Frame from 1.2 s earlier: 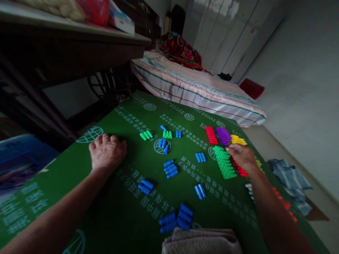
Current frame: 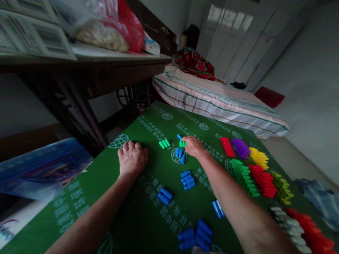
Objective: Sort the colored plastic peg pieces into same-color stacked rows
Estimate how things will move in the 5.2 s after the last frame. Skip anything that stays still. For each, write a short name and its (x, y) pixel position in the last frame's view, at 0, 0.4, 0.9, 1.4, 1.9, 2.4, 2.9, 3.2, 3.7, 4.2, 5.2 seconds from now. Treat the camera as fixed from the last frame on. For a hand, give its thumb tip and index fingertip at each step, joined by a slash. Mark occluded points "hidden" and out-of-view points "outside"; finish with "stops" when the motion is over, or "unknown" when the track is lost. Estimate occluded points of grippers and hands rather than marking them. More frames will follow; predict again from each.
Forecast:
green three-peg piece: (182, 144) (188, 151) (252, 177) (249, 176) (249, 176) (250, 176) (250, 177) hidden hidden hidden hidden
green three-peg piece: (164, 144) (164, 144) (164, 144) (164, 144) (164, 144) (164, 144) (164, 144) (164, 144) (164, 144) (162, 143) (177, 159)
right hand: (188, 145)/(182, 142) (190, 155)/(188, 151) (249, 177)/(249, 172) (250, 178)/(250, 174) (249, 178)/(250, 175) (251, 175)/(252, 177) (257, 173)/(255, 174) (231, 164)/(229, 165) (170, 157)/(170, 156) (166, 148)/(162, 143) (184, 165)/(178, 162)

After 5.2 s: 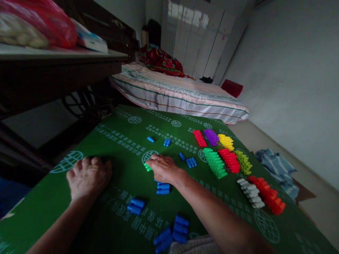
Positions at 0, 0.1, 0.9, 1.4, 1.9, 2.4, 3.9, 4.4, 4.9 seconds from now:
green three-peg piece: (148, 166) (148, 165) (148, 163) (214, 148) (217, 154) (217, 154) (219, 154) hidden hidden
left hand: (110, 160)/(101, 162) (110, 161)/(101, 162) (109, 163)/(100, 164) (110, 161)/(100, 163) (112, 160)/(100, 161) (112, 161)/(100, 162) (111, 159)/(100, 162) (110, 159)/(100, 162) (122, 186)/(117, 178)
right hand: (157, 170)/(150, 169) (151, 170)/(150, 167) (150, 169)/(150, 164) (213, 151)/(215, 150) (218, 158)/(220, 156) (217, 158)/(220, 156) (223, 176)/(220, 174) (202, 233)/(199, 228) (207, 230)/(202, 232)

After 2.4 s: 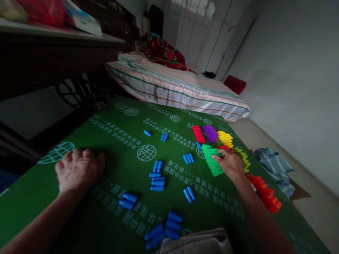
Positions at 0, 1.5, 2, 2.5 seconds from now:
left hand: (103, 154)/(92, 155) (103, 153)/(91, 155) (101, 152)/(91, 155) (113, 181)/(109, 172)
right hand: (214, 155)/(217, 153) (219, 174)/(216, 172) (195, 230)/(192, 225) (200, 228)/(195, 230)

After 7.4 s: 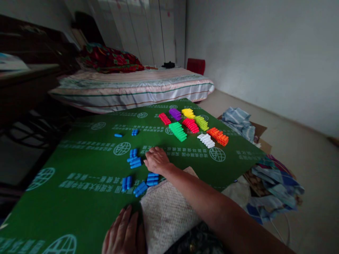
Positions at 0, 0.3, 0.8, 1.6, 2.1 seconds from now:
left hand: (136, 231)/(136, 214) (139, 229)/(137, 214) (137, 233)/(137, 216) (136, 237)/(138, 221) (137, 238)/(137, 221)
right hand: (144, 161)/(148, 158) (144, 161)/(148, 158) (145, 163)/(148, 161) (156, 148)/(158, 149) (154, 151)/(156, 152)

